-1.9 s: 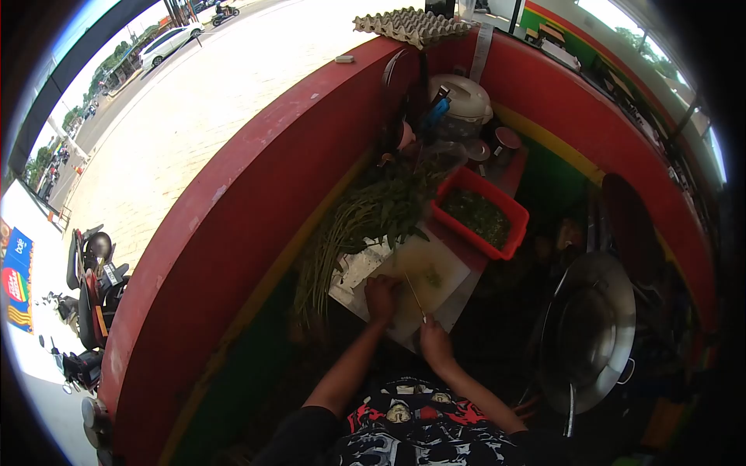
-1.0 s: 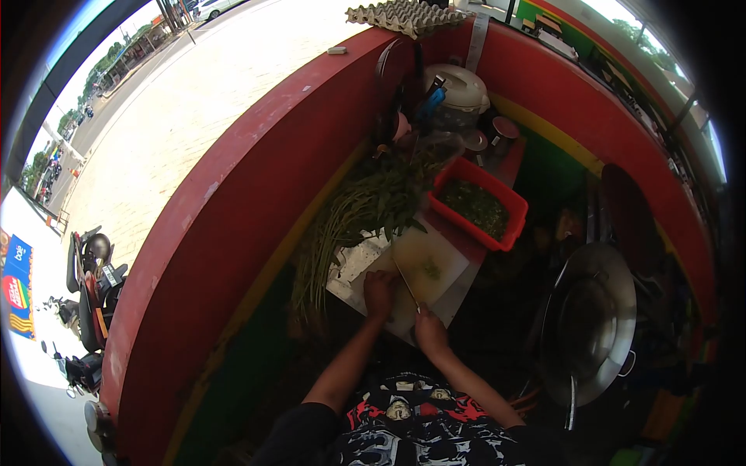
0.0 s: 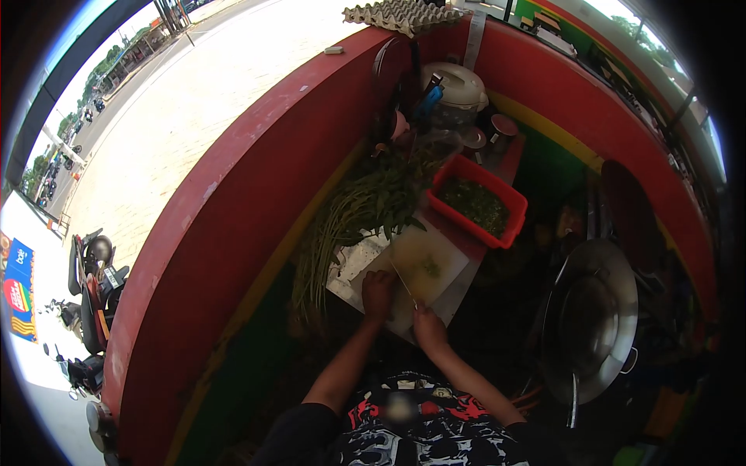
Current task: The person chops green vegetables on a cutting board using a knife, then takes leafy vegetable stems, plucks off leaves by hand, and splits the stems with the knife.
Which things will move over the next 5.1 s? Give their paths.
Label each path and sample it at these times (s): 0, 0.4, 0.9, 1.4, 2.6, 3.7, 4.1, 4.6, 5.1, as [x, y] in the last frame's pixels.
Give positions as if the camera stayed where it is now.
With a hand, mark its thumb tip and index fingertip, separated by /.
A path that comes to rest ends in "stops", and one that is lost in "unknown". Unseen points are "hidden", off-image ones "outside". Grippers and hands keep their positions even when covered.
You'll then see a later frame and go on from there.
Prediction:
right hand: [417, 311]/[422, 304] [415, 315]/[420, 308] [415, 316]/[419, 310] [412, 317]/[418, 308] [405, 300]/[409, 296] [425, 322]/[431, 315] [425, 322]/[430, 315] [425, 318]/[430, 310] [419, 315]/[426, 305]

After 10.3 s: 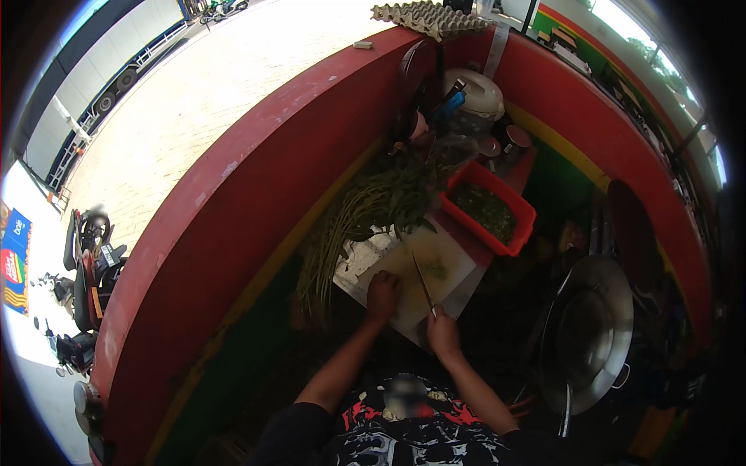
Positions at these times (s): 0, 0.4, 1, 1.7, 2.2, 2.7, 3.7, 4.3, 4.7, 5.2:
kitchen knife: [424, 285] [421, 305] [438, 307] [447, 281] [441, 268] [440, 271] [438, 276] [437, 280] [434, 282] [437, 292]
leafy green vegetable stem: hidden hidden hidden [396, 279] [419, 272] [419, 273] [418, 275] [418, 277] [414, 276] [425, 277]
left hand: [398, 281]/[397, 275] [382, 253]/[386, 249] [406, 239]/[400, 236] [398, 276]/[393, 267] [424, 270]/[418, 265] [423, 274]/[420, 268] [421, 275]/[417, 269] [420, 279]/[418, 272] [411, 280]/[410, 271] [418, 277]/[427, 272]
right hand: [430, 311]/[434, 308] [434, 324]/[438, 321] [454, 320]/[454, 317] [462, 301]/[464, 300] [460, 294]/[459, 290] [459, 295]/[459, 293] [458, 299]/[459, 298] [453, 302]/[456, 299] [451, 302]/[453, 301] [448, 304]/[450, 302]

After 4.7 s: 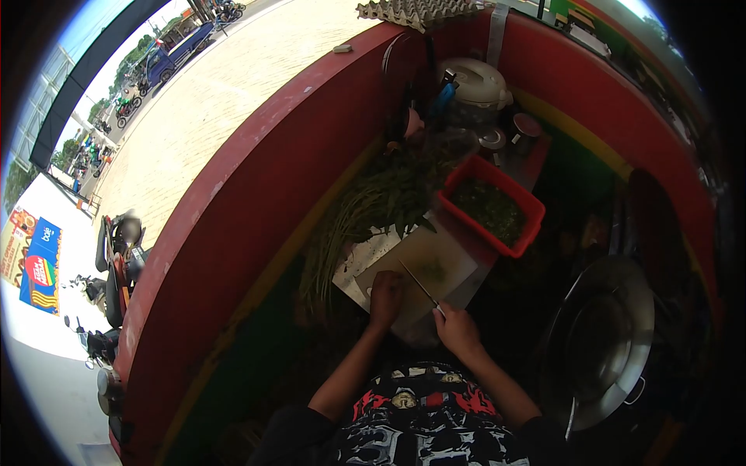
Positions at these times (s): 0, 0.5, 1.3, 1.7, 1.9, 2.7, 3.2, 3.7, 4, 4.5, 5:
kitchen knife: [421, 287] [424, 296] [419, 294] [419, 294] [419, 297] [418, 302] [416, 298] [416, 296] [421, 297] [430, 288] [431, 301]
leafy green vegetable stem: [404, 278] [411, 281] [407, 280] [402, 280] [399, 282] [398, 286] [398, 281] [397, 282] [399, 284] [390, 291] [393, 286]
left hand: [401, 283]/[400, 274] [403, 281]/[414, 275] [398, 280]/[408, 275] [397, 286]/[405, 277] [397, 288]/[404, 276] [396, 293]/[403, 276] [399, 296]/[405, 281] [399, 295]/[404, 285] [397, 295]/[401, 286] [379, 295]/[378, 288] [392, 291]/[387, 280]
right hand: [436, 308]/[441, 306] [434, 310]/[438, 307] [428, 309]/[433, 307] [427, 308]/[433, 307] [426, 309]/[432, 308] [426, 313]/[431, 308] [428, 315]/[434, 308] [428, 315]/[433, 304] [432, 315]/[436, 305] [443, 312]/[447, 305] [444, 322]/[447, 316]

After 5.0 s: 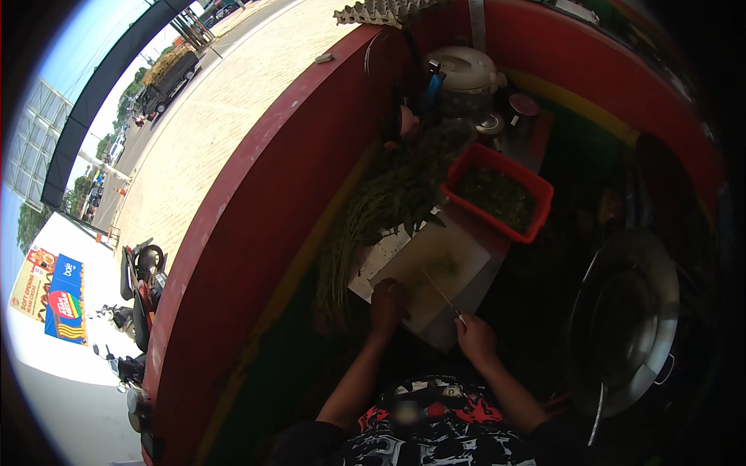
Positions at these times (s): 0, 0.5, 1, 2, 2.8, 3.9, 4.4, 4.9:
kitchen knife: [444, 297] [435, 299] [438, 285] [428, 284] [431, 292] [427, 293] [423, 290] [421, 290]
leafy green vegetable stem: [404, 285] [414, 284] [420, 279] [420, 279] [417, 282] stops
left hand: [404, 291]/[398, 280] [413, 289]/[416, 278] [417, 280]/[418, 274] [414, 287]/[417, 275] [412, 282]/[414, 276] [409, 282]/[410, 277] [408, 290]/[411, 278] [406, 294]/[409, 278]
right hand: [459, 317]/[463, 310] [449, 318]/[453, 311] [449, 306]/[453, 299] [441, 304]/[446, 298] [445, 314]/[450, 310] [439, 314]/[446, 312] [434, 311]/[442, 309] [433, 310]/[441, 309]

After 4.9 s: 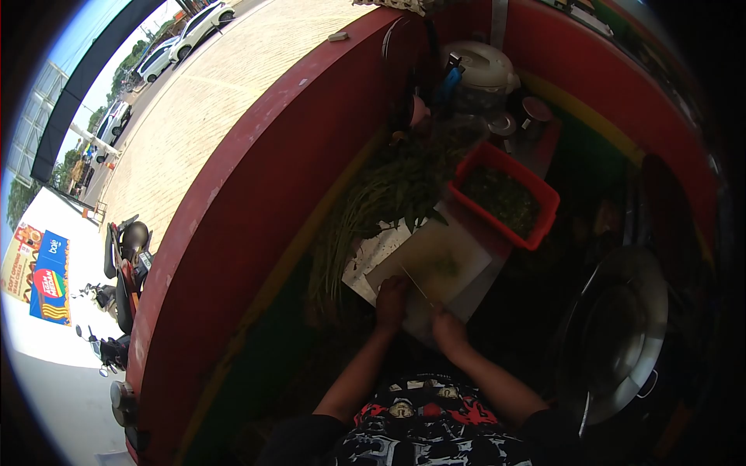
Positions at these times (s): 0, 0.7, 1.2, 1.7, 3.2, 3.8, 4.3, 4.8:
right hand: [431, 310]/[438, 309] [430, 312]/[437, 311] [429, 314]/[435, 312] [425, 310]/[432, 309] [421, 302]/[427, 299] [421, 312]/[427, 310] stops

